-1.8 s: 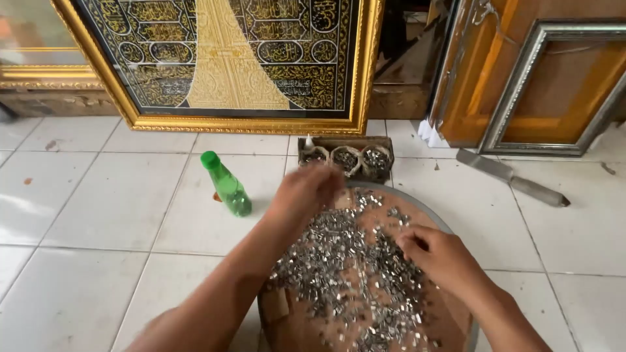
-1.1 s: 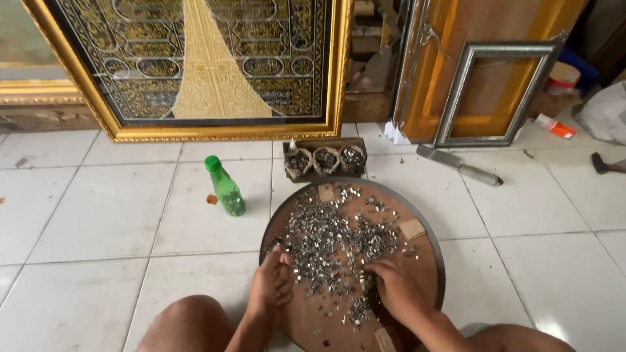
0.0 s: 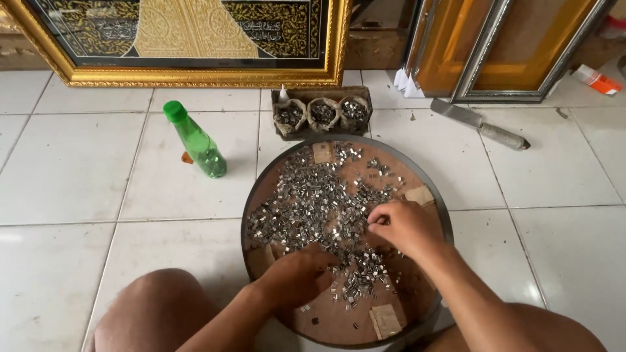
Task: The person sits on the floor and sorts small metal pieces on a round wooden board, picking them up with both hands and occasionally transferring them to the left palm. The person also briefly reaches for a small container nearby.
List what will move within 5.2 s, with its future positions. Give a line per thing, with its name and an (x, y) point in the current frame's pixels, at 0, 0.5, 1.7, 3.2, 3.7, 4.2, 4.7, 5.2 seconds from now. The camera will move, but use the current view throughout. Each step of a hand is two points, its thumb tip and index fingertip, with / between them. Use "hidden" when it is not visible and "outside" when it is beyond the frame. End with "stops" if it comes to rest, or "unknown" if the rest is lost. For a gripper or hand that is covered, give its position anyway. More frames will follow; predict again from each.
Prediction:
left hand: (332, 273)/(340, 264) (324, 263)/(328, 263) (323, 265)/(328, 261) (325, 265)/(327, 260) (325, 265)/(326, 260) (325, 265)/(328, 260) (321, 262)/(328, 251) (321, 262)/(327, 251)
right hand: (373, 229)/(371, 226) (368, 225)/(373, 228) (372, 235)/(378, 234) (362, 239)/(363, 234) (367, 238)/(367, 238) (360, 249)/(372, 251) (345, 244)/(348, 243) (351, 244)/(353, 244)

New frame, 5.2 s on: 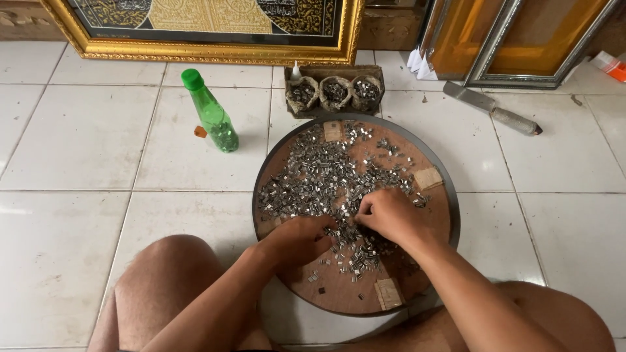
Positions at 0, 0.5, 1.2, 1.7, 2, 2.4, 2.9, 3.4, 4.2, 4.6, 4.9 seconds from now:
left hand: (328, 238)/(334, 228) (327, 236)/(334, 228) (327, 239)/(334, 229) (326, 238)/(334, 229) (332, 247)/(342, 221) (332, 244)/(336, 221) (329, 244)/(331, 240) (318, 245)/(319, 242) (318, 243)/(326, 231) (325, 242)/(327, 226) (331, 239)/(330, 231)
right hand: (358, 221)/(360, 222) (363, 201)/(367, 207) (357, 214)/(353, 210) (346, 225)/(352, 225) (358, 194)/(360, 202) (349, 209)/(342, 205) (347, 209)/(340, 205) (346, 213)/(340, 209) (338, 219)/(335, 213) (354, 194)/(354, 197) (339, 205)/(338, 205)

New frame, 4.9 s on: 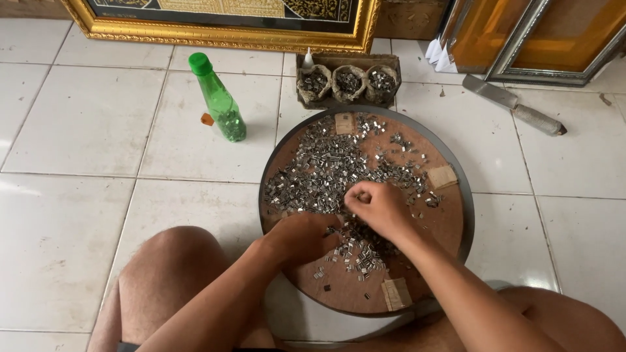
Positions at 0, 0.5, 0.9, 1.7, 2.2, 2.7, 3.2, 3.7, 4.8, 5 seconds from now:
left hand: (339, 236)/(338, 228) (335, 234)/(333, 219) (334, 232)/(331, 218) (332, 228)/(334, 210) (329, 226)/(331, 211) (330, 227)/(334, 222) (335, 232)/(333, 229) (327, 220)/(327, 215) (317, 218)/(321, 212) (318, 222)/(323, 217)
right hand: (348, 201)/(347, 201) (363, 211)/(358, 207) (358, 211)/(352, 208) (349, 209)/(354, 213) (363, 195)/(365, 200) (351, 212)/(349, 207) (342, 206)/(345, 207) (354, 192)/(352, 197) (349, 207)/(340, 203) (338, 212)/(329, 208)

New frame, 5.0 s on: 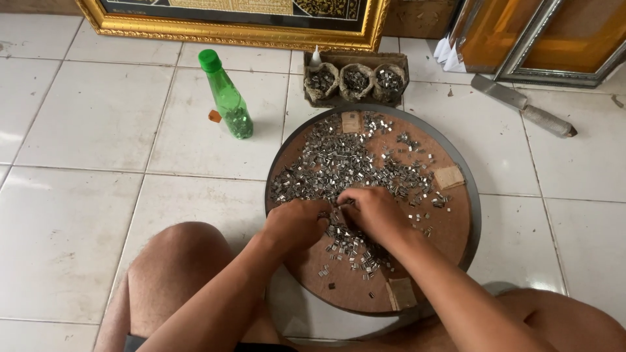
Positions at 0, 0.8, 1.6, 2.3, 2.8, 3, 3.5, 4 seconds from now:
left hand: (324, 219)/(329, 215) (325, 218)/(330, 213) (326, 218)/(325, 214) (325, 218)/(326, 214) (328, 224)/(339, 214) (338, 234)/(345, 234) (330, 220)/(335, 214) (319, 202)/(322, 195)
right hand: (344, 210)/(335, 206) (337, 214)/(333, 215) (339, 215)/(337, 212) (351, 202)/(353, 206) (358, 202)/(362, 208) (385, 170)/(380, 175) (359, 226)/(358, 227) (364, 188)/(364, 183)

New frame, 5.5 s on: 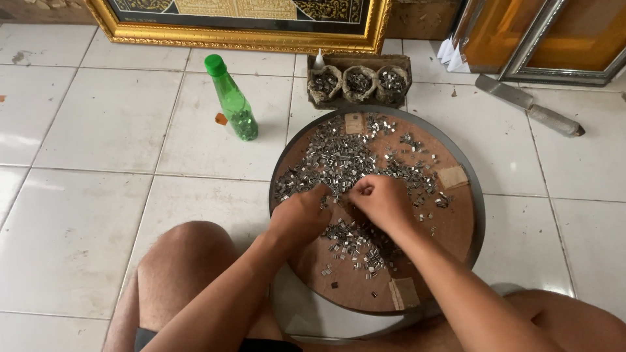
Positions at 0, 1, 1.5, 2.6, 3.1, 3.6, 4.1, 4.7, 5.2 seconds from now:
handful of small metal pieces: hidden hidden hidden (306, 163) (271, 144) (265, 139) (271, 142) stops
left hand: (325, 210)/(329, 198) (367, 209)/(350, 171) (374, 198)/(374, 196) (303, 141)/(321, 126) (252, 115)/(284, 91) (239, 108)/(276, 87) (248, 110)/(284, 92) stops
right hand: (350, 195)/(353, 196) (375, 182)/(367, 178) (402, 157)/(395, 168) (415, 147)/(405, 133) (402, 163)/(393, 159) (397, 132)/(395, 129) (398, 132)/(394, 129) (416, 116)/(414, 118) (391, 127)/(389, 125)

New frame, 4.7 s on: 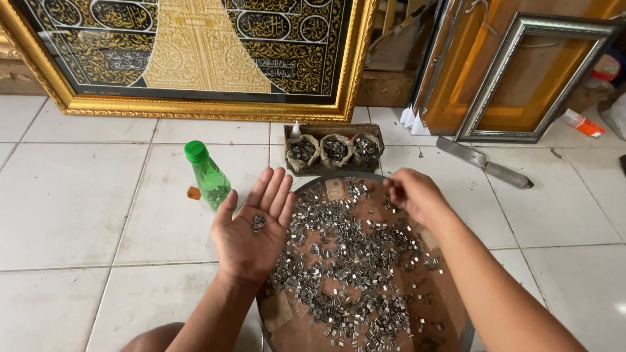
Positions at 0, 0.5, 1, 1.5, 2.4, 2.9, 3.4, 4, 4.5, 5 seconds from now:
right hand: (393, 178)/(391, 180) (370, 189)/(368, 186) (383, 189)/(383, 190) (393, 184)/(390, 183) (374, 193)/(374, 194) (362, 195)/(361, 193) (363, 194)/(363, 193) (366, 202)/(368, 197) (379, 188)/(375, 187) (358, 205)/(356, 200)

